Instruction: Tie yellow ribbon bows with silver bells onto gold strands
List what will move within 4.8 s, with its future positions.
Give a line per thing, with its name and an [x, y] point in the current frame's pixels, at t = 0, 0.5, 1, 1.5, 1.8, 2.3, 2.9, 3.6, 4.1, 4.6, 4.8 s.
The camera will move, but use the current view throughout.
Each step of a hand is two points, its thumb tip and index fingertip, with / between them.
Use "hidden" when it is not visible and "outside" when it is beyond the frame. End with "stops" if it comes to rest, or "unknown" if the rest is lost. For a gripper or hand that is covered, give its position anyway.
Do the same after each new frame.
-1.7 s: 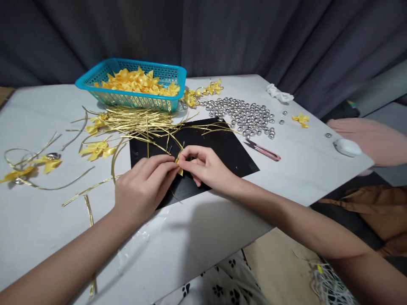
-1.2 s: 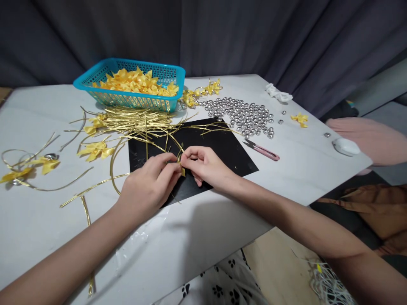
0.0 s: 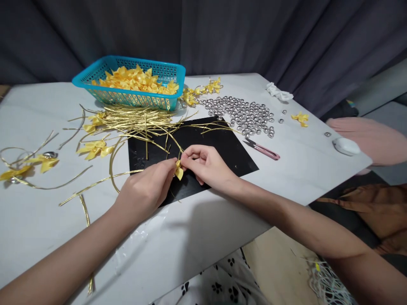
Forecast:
yellow ribbon bow with silver bell: [179, 169] [176, 158] [171, 163] [172, 166] [171, 164] [169, 164] stops
left hand: [172, 172]/[179, 165] [178, 157]/[178, 150] [181, 164]/[176, 162] [183, 167]/[178, 165] [182, 165]/[177, 158] [180, 164]/[174, 163] [180, 167]/[176, 164] [177, 165]/[172, 162] [180, 167]/[176, 164] [183, 168]/[174, 162] [181, 166]/[172, 160]
right hand: [180, 161]/[182, 163] [180, 154]/[185, 158] [181, 138]/[183, 160] [185, 134]/[183, 140] [183, 127]/[184, 135] [178, 161]/[187, 163] [178, 153]/[183, 162] [179, 160]/[185, 166] [188, 141]/[188, 144] [178, 163]/[179, 168] [181, 159]/[179, 164]

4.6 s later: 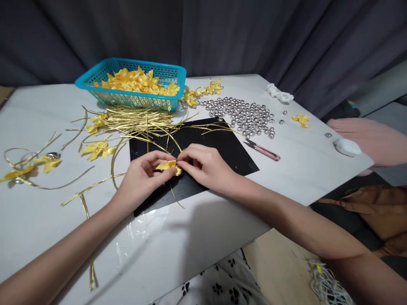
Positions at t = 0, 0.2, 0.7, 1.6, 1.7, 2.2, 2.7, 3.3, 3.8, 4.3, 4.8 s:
left hand: [183, 168]/[175, 163] [182, 166]/[173, 160] [180, 171]/[169, 166] [178, 172]/[172, 166] [177, 171]/[171, 165] [179, 169]/[170, 164] [180, 171]/[169, 162] [178, 164]/[165, 158] [179, 172]/[169, 163] [186, 170]/[181, 172] [180, 172]/[175, 175]
right hand: [179, 164]/[180, 168] [181, 160]/[180, 165] [180, 164]/[182, 168] [188, 162]/[186, 164] [191, 161]/[188, 164] [182, 165]/[181, 168] [175, 171]/[178, 169] [177, 163]/[177, 167] [182, 161]/[179, 163] [181, 163]/[182, 166] [182, 162]/[183, 165]

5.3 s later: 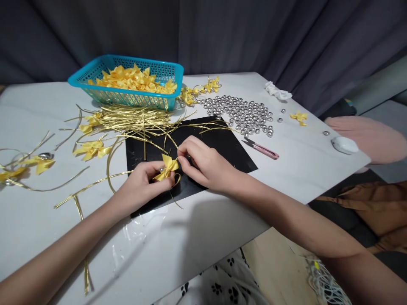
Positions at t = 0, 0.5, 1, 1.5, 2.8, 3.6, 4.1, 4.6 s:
yellow ribbon bow with silver bell: [167, 167] [167, 159] [165, 167] [166, 169] [168, 168] [169, 163] [171, 171] [174, 166]
thin gold strand: [177, 176] [176, 174] [178, 162] [178, 165] [179, 162] [196, 147] [203, 153] [199, 157]
left hand: [178, 178]/[172, 182] [177, 168]/[177, 165] [177, 167]/[177, 170] [178, 168]/[178, 173] [170, 161]/[178, 168] [173, 162]/[170, 160] [176, 168]/[171, 167] [175, 164]/[174, 154]
right hand: [181, 159]/[181, 163] [178, 156]/[180, 159] [185, 157]/[188, 163] [184, 163]/[182, 168] [184, 162]/[181, 165] [224, 129]/[225, 135] [237, 132]/[238, 138] [234, 133]/[225, 123]

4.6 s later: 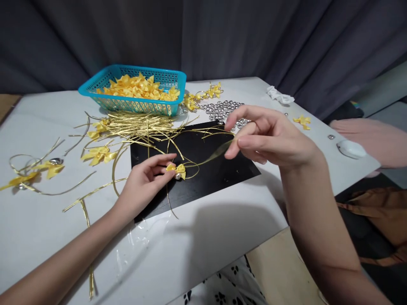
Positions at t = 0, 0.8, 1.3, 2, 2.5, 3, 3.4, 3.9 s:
yellow ribbon bow with silver bell: [177, 171] [176, 173] [174, 170] [168, 162] [169, 164] [176, 169] [176, 171] [184, 170]
thin gold strand: [201, 164] [197, 163] [187, 172] [186, 169] [189, 147] [190, 189] [173, 192] [173, 176]
left hand: [178, 170]/[177, 159] [178, 173]/[183, 169] [183, 176]/[178, 160] [164, 157]/[162, 155] [168, 158]/[163, 157] [179, 169]/[171, 164] [165, 157]/[176, 162] [179, 167]/[174, 169]
right hand: [235, 141]/[226, 130] [237, 153]/[226, 150] [181, 172]/[189, 155] [191, 153]/[198, 152] [220, 121]/[222, 118] [172, 169]/[177, 166] [179, 163]/[177, 165] [179, 158]/[177, 160]

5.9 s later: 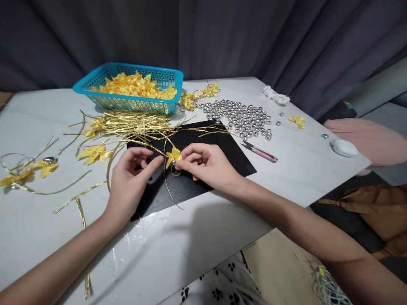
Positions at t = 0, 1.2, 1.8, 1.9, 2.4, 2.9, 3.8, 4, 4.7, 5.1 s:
yellow ribbon bow with silver bell: [174, 158] [169, 164] [170, 165] [170, 163] [171, 171] [173, 166] [181, 177] [182, 176] [164, 162] [168, 162]
thin gold strand: [174, 172] [181, 173] [181, 178] [181, 176] [182, 183] [184, 178] [179, 168] [186, 189] [193, 166] [182, 180]
left hand: [163, 158]/[155, 157] [169, 162]/[173, 169] [176, 171]/[175, 173] [172, 166]/[173, 167] [174, 173]/[172, 177] [173, 168]/[171, 173] [178, 173]/[176, 175] [183, 179]/[181, 177] [165, 160]/[160, 162] [168, 162]/[162, 155]
right hand: [173, 164]/[181, 164] [180, 160]/[182, 166] [174, 166]/[177, 170] [175, 165]/[178, 170] [180, 168]/[179, 174] [178, 161]/[173, 156] [172, 155]/[181, 165] [178, 165]/[179, 175] [224, 179]/[229, 178] [188, 185]/[177, 182]

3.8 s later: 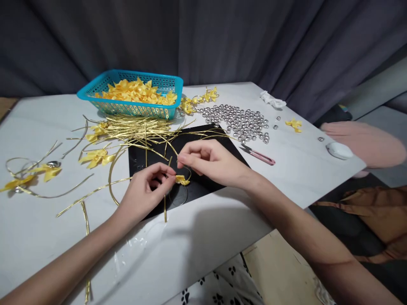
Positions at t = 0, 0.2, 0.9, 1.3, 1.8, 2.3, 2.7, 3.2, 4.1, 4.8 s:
yellow ribbon bow with silver bell: [181, 180] [182, 179] [165, 165] [168, 166] [167, 165] [172, 164] [174, 164] [180, 188] [184, 178] [176, 166]
thin gold strand: [179, 171] [186, 191] [192, 170] [182, 183] [179, 186] [172, 174] [184, 166] [186, 163] [185, 183] [182, 188]
left hand: [179, 176]/[176, 178] [183, 182]/[181, 180] [166, 163]/[160, 165] [168, 165]/[163, 159] [166, 166]/[169, 164] [170, 173]/[172, 173] [175, 172]/[175, 177] [180, 178]/[184, 180] [183, 171]/[181, 175] [175, 158]/[174, 162]
right hand: [172, 159]/[181, 169] [179, 168]/[180, 178] [222, 182]/[227, 181] [188, 188]/[178, 185] [198, 236]/[214, 228] [182, 180]/[192, 174] [195, 163]/[205, 159] [205, 123]/[199, 134] [183, 166]/[188, 176] [175, 168]/[182, 179]

